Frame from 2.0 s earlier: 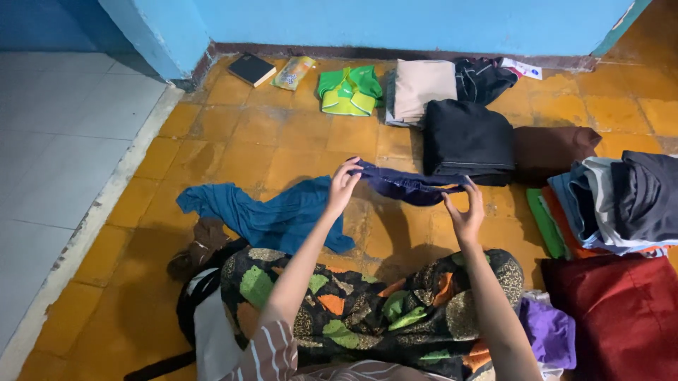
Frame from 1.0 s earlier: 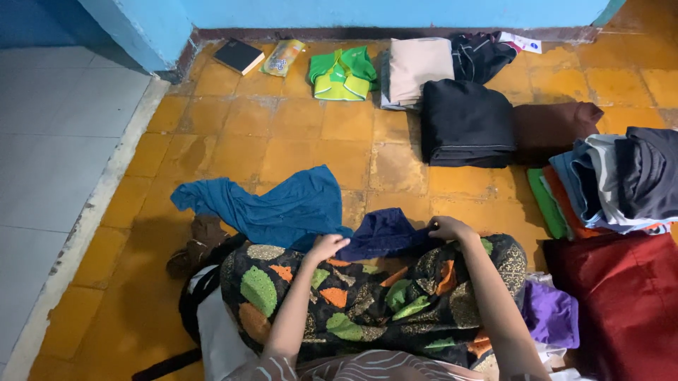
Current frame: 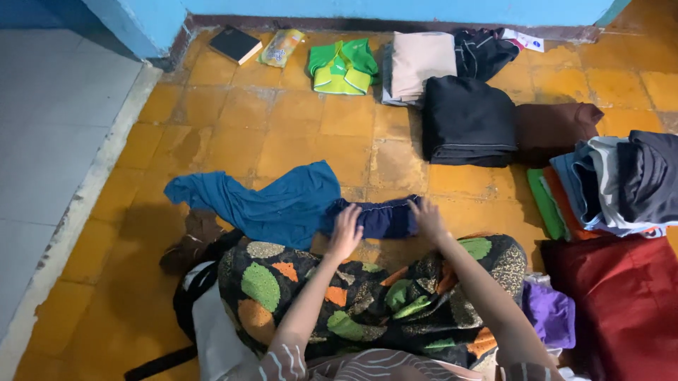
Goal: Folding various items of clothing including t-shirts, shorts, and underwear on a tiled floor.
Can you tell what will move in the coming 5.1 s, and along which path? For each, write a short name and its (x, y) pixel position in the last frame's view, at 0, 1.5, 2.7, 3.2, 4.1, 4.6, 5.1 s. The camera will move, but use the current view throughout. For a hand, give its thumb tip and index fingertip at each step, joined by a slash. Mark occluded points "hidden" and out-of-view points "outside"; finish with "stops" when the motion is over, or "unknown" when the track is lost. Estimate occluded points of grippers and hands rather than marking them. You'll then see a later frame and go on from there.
navy blue underwear: (379, 219) (377, 216) (375, 206) (363, 218) (371, 229) (375, 230) (467, 188)
left hand: (362, 225)/(359, 205) (373, 244)/(368, 221) (361, 228)/(372, 214) (354, 215)/(362, 213) (374, 229)/(373, 219) (380, 232)/(374, 219) (375, 224)/(374, 217)
right hand: (415, 224)/(411, 197) (392, 228)/(390, 218) (389, 202)/(367, 204) (372, 223)/(356, 214) (381, 218)/(371, 220) (385, 219)/(382, 220) (484, 180)/(484, 179)

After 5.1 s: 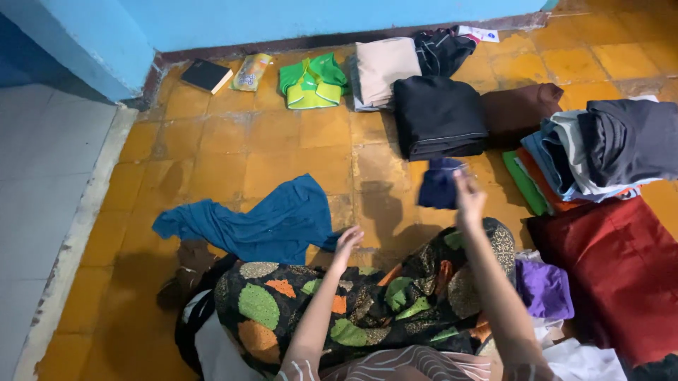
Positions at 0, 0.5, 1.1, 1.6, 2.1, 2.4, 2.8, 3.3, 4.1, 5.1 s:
navy blue underwear: (440, 184) (537, 192) (502, 218) (508, 235) stops
teal t-shirt: (257, 223) (257, 223) (257, 223) (249, 228) (273, 230) (292, 225) (306, 231) (308, 233) (350, 232) (381, 216)
left hand: (361, 231)/(361, 225) (362, 232)/(362, 227) (348, 226)/(352, 223) (306, 242)/(292, 213) (329, 246)/(325, 233) (341, 251)/(344, 237) (352, 264)/(352, 245) (343, 254)/(339, 238) (313, 239)/(290, 223) (244, 212)/(259, 205)
right hand: (457, 173)/(457, 172) (527, 196)/(543, 191) (483, 218)/(507, 208) (391, 201)/(401, 184) (364, 256)/(354, 229) (357, 265)/(351, 236) (362, 255)/(359, 249) (353, 255)/(358, 249) (398, 209)/(389, 206) (476, 193)/(465, 188)

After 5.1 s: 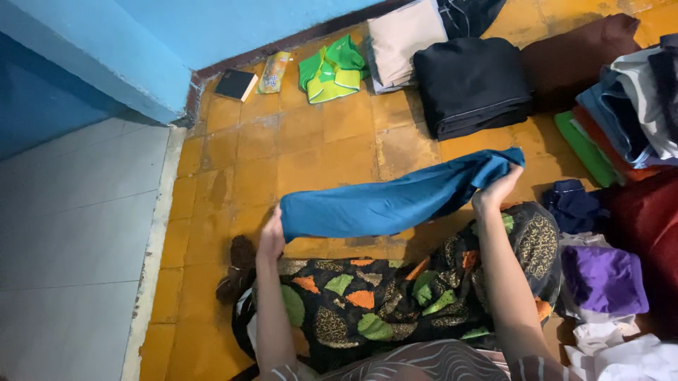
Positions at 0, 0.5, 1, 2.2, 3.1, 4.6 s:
teal t-shirt: (390, 205) (381, 209) (382, 209) (394, 198) (401, 222) (380, 235)
left hand: (278, 209)/(291, 200) (279, 224)/(266, 213) (303, 217)/(296, 206) (367, 231)/(383, 224) (351, 237)/(321, 233) (262, 229)/(259, 222)
right hand: (520, 160)/(505, 155) (451, 162)/(469, 149) (434, 170)/(449, 153) (386, 240)/(383, 224) (386, 252)/(383, 257) (515, 130)/(521, 120)

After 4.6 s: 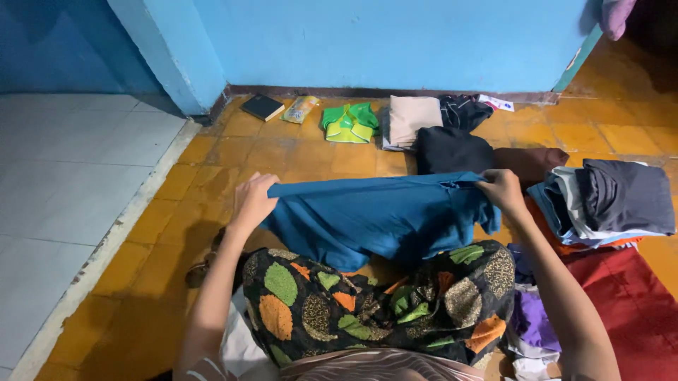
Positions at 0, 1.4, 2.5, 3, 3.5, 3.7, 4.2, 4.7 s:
teal t-shirt: (376, 216) (336, 197) (349, 193) (351, 210) (348, 206) (347, 201) (344, 202) (339, 202)
left hand: (278, 192)/(278, 185) (191, 171)/(191, 167) (262, 238)/(265, 231) (267, 263)/(267, 263) (265, 253)/(263, 253) (261, 224)/(261, 225) (261, 211)/(261, 207) (271, 228)/(271, 222)
right hand: (478, 180)/(481, 176) (513, 125)/(511, 116) (471, 244)/(465, 237) (478, 253)/(464, 251) (456, 206)/(452, 205) (442, 178)/(440, 167) (429, 169)/(423, 164) (415, 229)/(413, 222)

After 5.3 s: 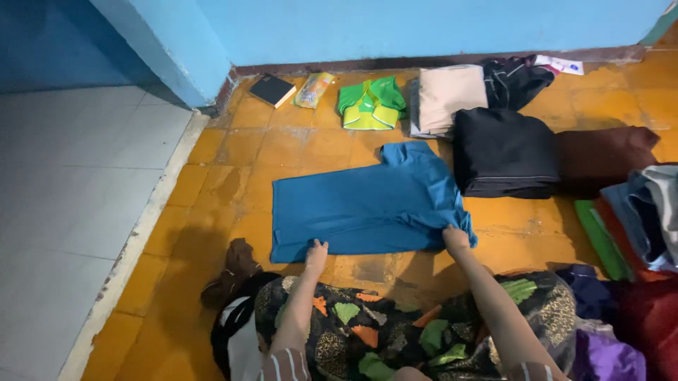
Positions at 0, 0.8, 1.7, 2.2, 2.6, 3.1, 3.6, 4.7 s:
teal t-shirt: (369, 207) (371, 228) (372, 237) (374, 239) (374, 239) (376, 238) (379, 240) (403, 274)
left hand: (325, 246)/(326, 238) (319, 256)/(319, 256) (319, 233)/(313, 234) (321, 223)/(310, 218) (339, 220)/(327, 205) (343, 213)/(329, 197) (334, 212)/(326, 197) (324, 258)/(323, 257)
right hand: (449, 235)/(446, 231) (445, 269)/(444, 265) (428, 280)/(443, 277) (433, 279)/(455, 284) (437, 255)/(461, 270) (442, 181)/(443, 171) (442, 218)/(459, 190) (492, 271)/(499, 265)

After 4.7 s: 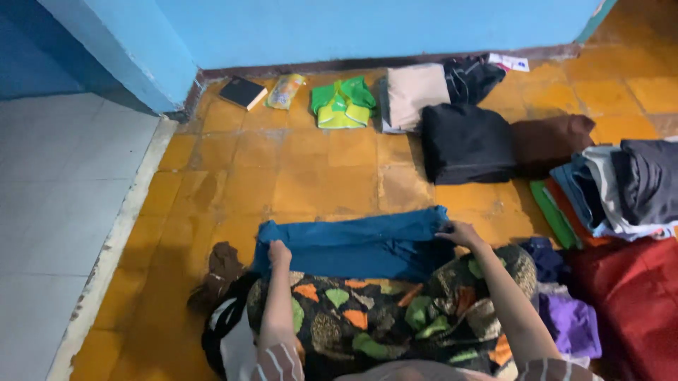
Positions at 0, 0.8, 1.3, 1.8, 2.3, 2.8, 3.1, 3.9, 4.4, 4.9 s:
teal t-shirt: (358, 247) (344, 234) (337, 239) (327, 244) (324, 246) (356, 238) (357, 240) (356, 239) (357, 235) (386, 233)
left hand: (284, 240)/(284, 239) (331, 255)/(333, 231) (322, 263)/(331, 236) (362, 264)/(360, 241) (376, 276)/(372, 252) (332, 233)/(327, 225) (257, 228)/(236, 236) (266, 241)/(244, 253) (271, 236)/(256, 252) (327, 230)/(315, 221)
right hand: (434, 235)/(441, 229) (404, 231)/(396, 222) (394, 233)/(388, 220) (393, 235)/(420, 227) (396, 247)/(404, 232) (450, 215)/(467, 211) (432, 217)/(458, 210) (434, 221)/(458, 212) (406, 209)/(418, 200) (401, 208)/(403, 206)

